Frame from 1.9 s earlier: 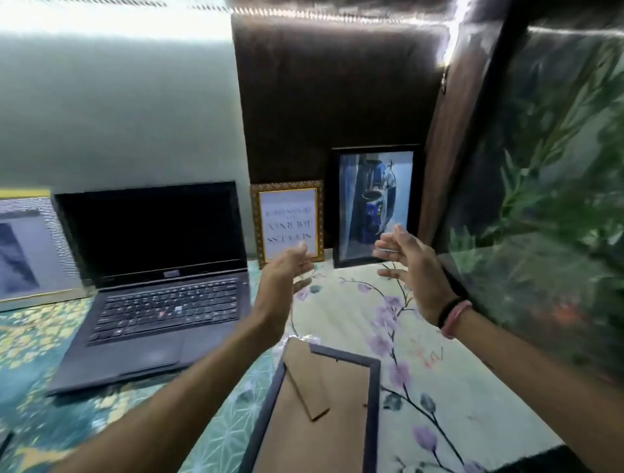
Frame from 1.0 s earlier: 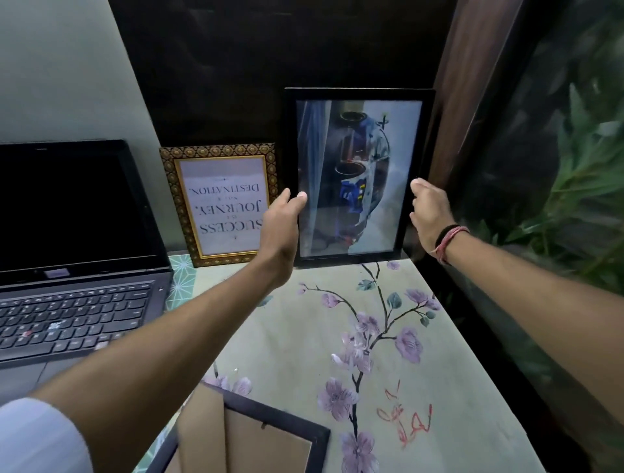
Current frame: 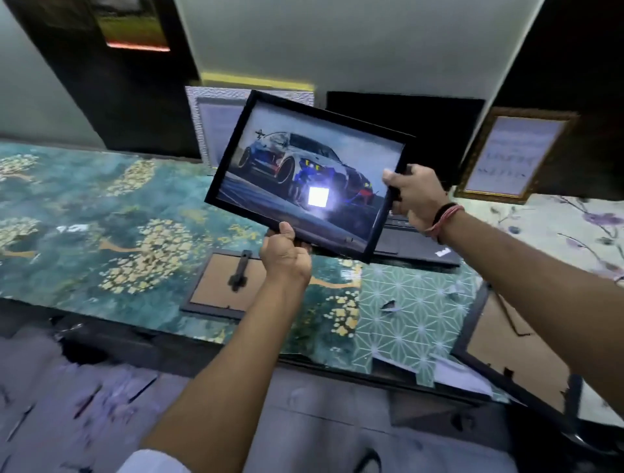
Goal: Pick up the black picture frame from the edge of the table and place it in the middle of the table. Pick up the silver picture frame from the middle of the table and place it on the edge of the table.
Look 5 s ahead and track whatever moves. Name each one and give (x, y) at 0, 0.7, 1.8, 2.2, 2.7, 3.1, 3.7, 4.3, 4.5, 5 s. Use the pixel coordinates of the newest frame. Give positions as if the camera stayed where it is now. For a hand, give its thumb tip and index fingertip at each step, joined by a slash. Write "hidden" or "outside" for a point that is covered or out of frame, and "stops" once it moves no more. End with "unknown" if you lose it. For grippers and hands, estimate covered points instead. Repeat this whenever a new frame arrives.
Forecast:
black picture frame with car photo: (310, 176) (265, 214) (269, 228) stops
silver textured 'Small Steps' picture frame: (222, 119) (222, 119) (259, 134) (255, 131) (232, 131) (253, 145) (527, 238) (620, 201) (607, 173) (594, 150)
left hand: (292, 228)/(285, 219) (203, 225)/(199, 224) (211, 154)/(211, 147) (205, 157)/(208, 144) (208, 168)/(207, 185) (226, 189)/(218, 182) (467, 244)/(482, 234) (567, 195)/(552, 180) (559, 183)/(554, 164) (546, 174)/(538, 146)
right hand: (381, 172)/(389, 175) (316, 196)/(324, 204) (300, 150)/(305, 148) (301, 121)/(297, 124) (296, 143)/(284, 148) (340, 152)/(341, 152) outside outside outside outside

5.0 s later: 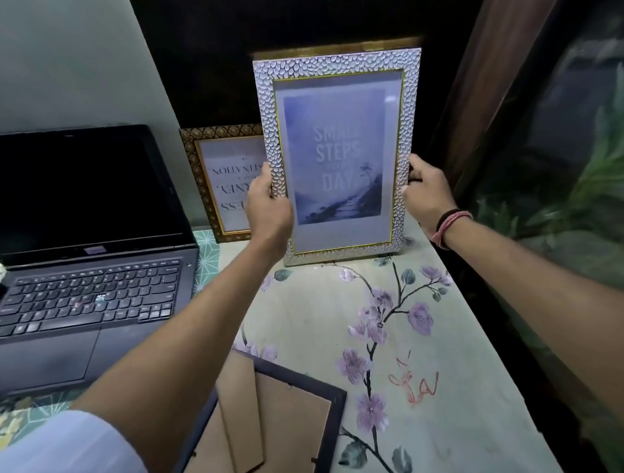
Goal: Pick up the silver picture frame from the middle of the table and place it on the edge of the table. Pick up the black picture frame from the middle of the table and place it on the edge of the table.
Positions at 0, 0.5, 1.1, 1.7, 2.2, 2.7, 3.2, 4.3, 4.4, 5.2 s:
silver textured 'Small Steps' picture frame: (339, 159) (339, 154) (346, 155) (369, 150) (373, 154) stops
left hand: (278, 204)/(269, 167) (280, 205)/(270, 176) (266, 225)/(261, 202) (305, 229)/(302, 197) (286, 230)/(272, 204) (134, 262)/(140, 245) outside outside outside outside
right hand: (401, 189)/(386, 168) (396, 195)/(399, 163) (389, 206)/(397, 191) (418, 206)/(412, 187) (350, 207)/(348, 192) (150, 237)/(144, 238) outside outside outside outside

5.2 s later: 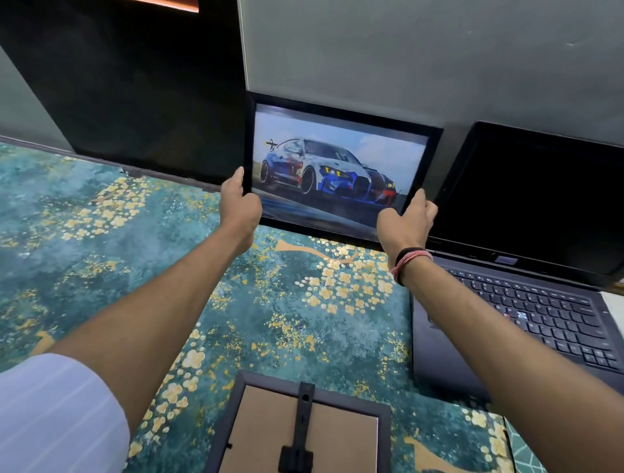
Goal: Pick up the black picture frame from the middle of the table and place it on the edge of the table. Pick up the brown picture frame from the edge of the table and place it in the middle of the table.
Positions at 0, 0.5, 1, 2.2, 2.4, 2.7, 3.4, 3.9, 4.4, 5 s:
ornate gold-brown 'Success' picture frame: outside outside outside outside outside outside (324, 250) (203, 193) (190, 149) (199, 146)
left hand: (251, 208)/(242, 176) (317, 234)/(296, 204) (568, 312)/(547, 283) outside outside outside (248, 281)/(256, 268) (154, 255)/(151, 246) (140, 185)/(146, 175) (156, 175)/(165, 168)
right hand: (386, 217)/(415, 194) (389, 235)/(404, 210) outside outside outside outside (417, 208)/(411, 200) (235, 203)/(230, 188) (209, 144)/(225, 155) (231, 176)/(232, 150)

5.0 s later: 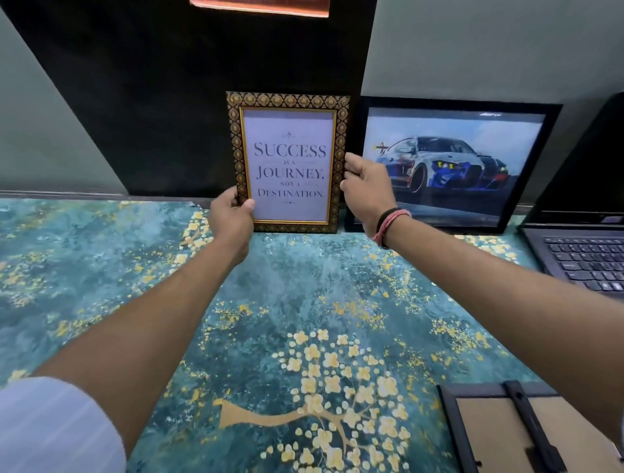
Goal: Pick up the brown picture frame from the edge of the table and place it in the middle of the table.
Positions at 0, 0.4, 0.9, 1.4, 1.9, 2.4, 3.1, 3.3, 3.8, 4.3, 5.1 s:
ornate gold-brown 'Success' picture frame: (289, 164) (289, 164) (289, 164) (279, 177) stops
left hand: (250, 203)/(258, 194) (247, 220)/(237, 191) (257, 222)/(232, 194) (421, 240)/(407, 230) outside outside outside outside outside outside outside
right hand: (353, 189)/(339, 162) (344, 206)/(346, 172) (341, 209)/(347, 172) (497, 212)/(452, 217) outside outside outside outside outside outside outside

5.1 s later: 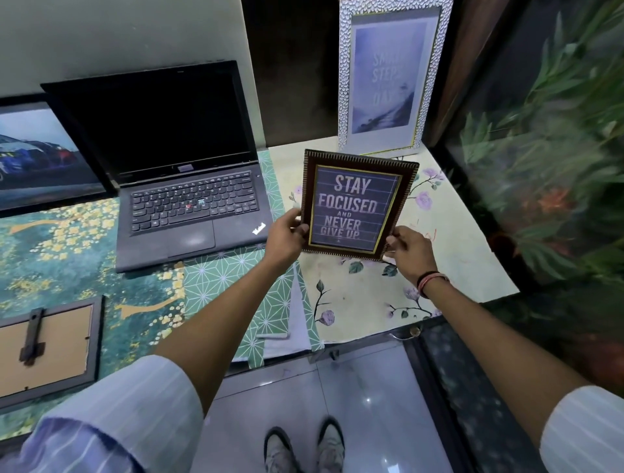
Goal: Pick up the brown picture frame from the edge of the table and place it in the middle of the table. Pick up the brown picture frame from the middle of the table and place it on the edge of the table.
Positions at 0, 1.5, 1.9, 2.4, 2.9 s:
dark brown 'Stay Focused' picture frame: (352, 206) (346, 224) stops
brown 'Great Things' picture frame: (41, 353) (41, 353) (40, 352) (28, 342) (10, 290)
left hand: (300, 227)/(310, 218) (9, 347)/(20, 337) (4, 365)/(22, 335) outside outside
right hand: (393, 240)/(390, 243) (116, 332)/(107, 336) (100, 348)/(83, 352) (79, 317)/(70, 319) (57, 249)/(74, 265)

